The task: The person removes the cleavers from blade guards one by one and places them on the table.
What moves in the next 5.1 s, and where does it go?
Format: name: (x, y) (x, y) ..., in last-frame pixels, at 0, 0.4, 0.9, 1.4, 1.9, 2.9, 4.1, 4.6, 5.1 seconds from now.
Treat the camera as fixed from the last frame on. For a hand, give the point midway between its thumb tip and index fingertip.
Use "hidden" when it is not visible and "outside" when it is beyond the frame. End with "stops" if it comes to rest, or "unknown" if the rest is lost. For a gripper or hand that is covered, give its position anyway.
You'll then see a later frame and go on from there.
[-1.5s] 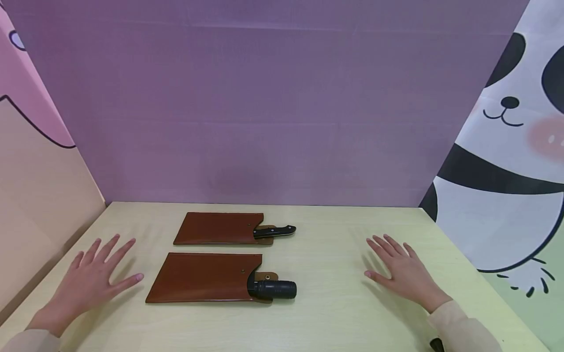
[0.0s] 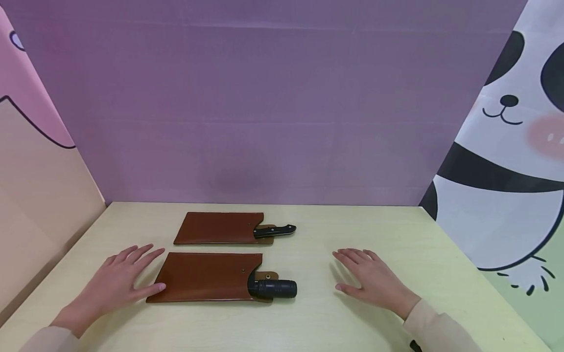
left hand: (180, 264) (188, 266) (201, 268) (209, 270) (220, 272) (224, 274) stops
right hand: (345, 265) (333, 270) (322, 276) (307, 281) (291, 283) (280, 285) stops

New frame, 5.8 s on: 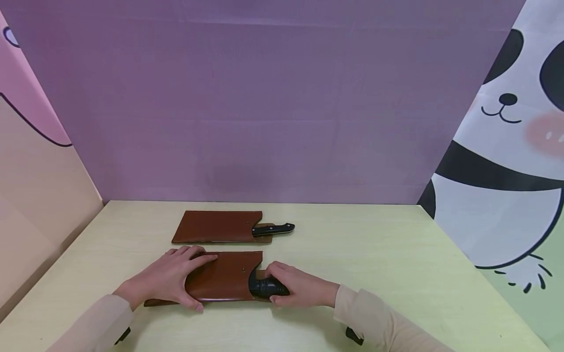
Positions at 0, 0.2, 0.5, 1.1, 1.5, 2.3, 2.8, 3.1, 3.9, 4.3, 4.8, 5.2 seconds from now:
black cleaver with thick handle: (263, 286) (263, 284) (264, 284) (265, 283) (266, 283) (267, 282) (267, 280) (267, 280) (271, 278) (272, 277) stops
right hand: (280, 286) (281, 285) (282, 284) (284, 283) (285, 283) (286, 282) (292, 281) (295, 282) (301, 282) (305, 281) (308, 281) (312, 281)

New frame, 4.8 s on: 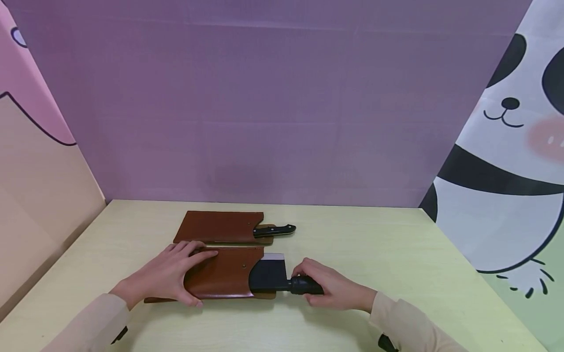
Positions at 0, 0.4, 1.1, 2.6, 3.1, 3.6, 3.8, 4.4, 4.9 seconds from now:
black cleaver with thick handle: (274, 278) (276, 277) (280, 277) (287, 276) (289, 276) (290, 276) (291, 276) (297, 277) (305, 276)
brown leather blade guard: (211, 274) (210, 274) (208, 275) (203, 275) (201, 275) (198, 276) stops
right hand: (308, 282) (312, 282) (319, 283) (332, 283) (336, 283) (340, 283) (342, 284) (350, 285) (356, 285)

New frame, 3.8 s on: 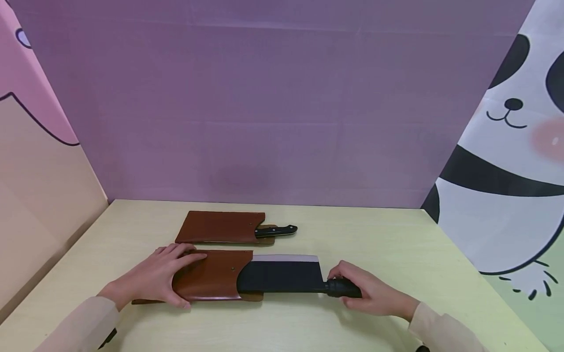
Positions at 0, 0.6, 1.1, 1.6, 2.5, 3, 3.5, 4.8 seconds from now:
black cleaver with thick handle: (293, 277) (298, 277) (307, 276) (313, 273) (327, 273) (336, 273) (339, 275) (343, 277)
right hand: (344, 285) (351, 286) (358, 286) (363, 284) (377, 284) (386, 286) (389, 286) (394, 286)

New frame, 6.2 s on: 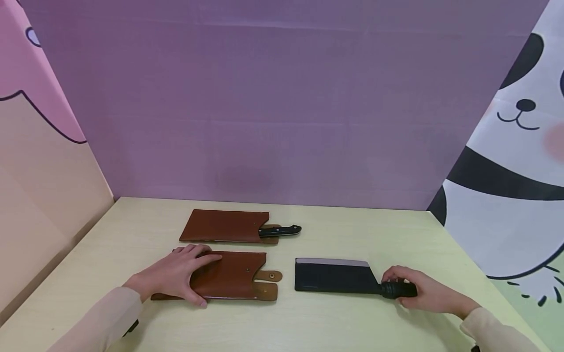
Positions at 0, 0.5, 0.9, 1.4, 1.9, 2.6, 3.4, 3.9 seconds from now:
left hand: (229, 275) (229, 275) (229, 275) (227, 274) (228, 264) (231, 255) (237, 244) (238, 238)
right hand: (396, 287) (396, 286) (395, 286) (395, 282) (388, 272) (362, 260) (334, 251) (321, 243)

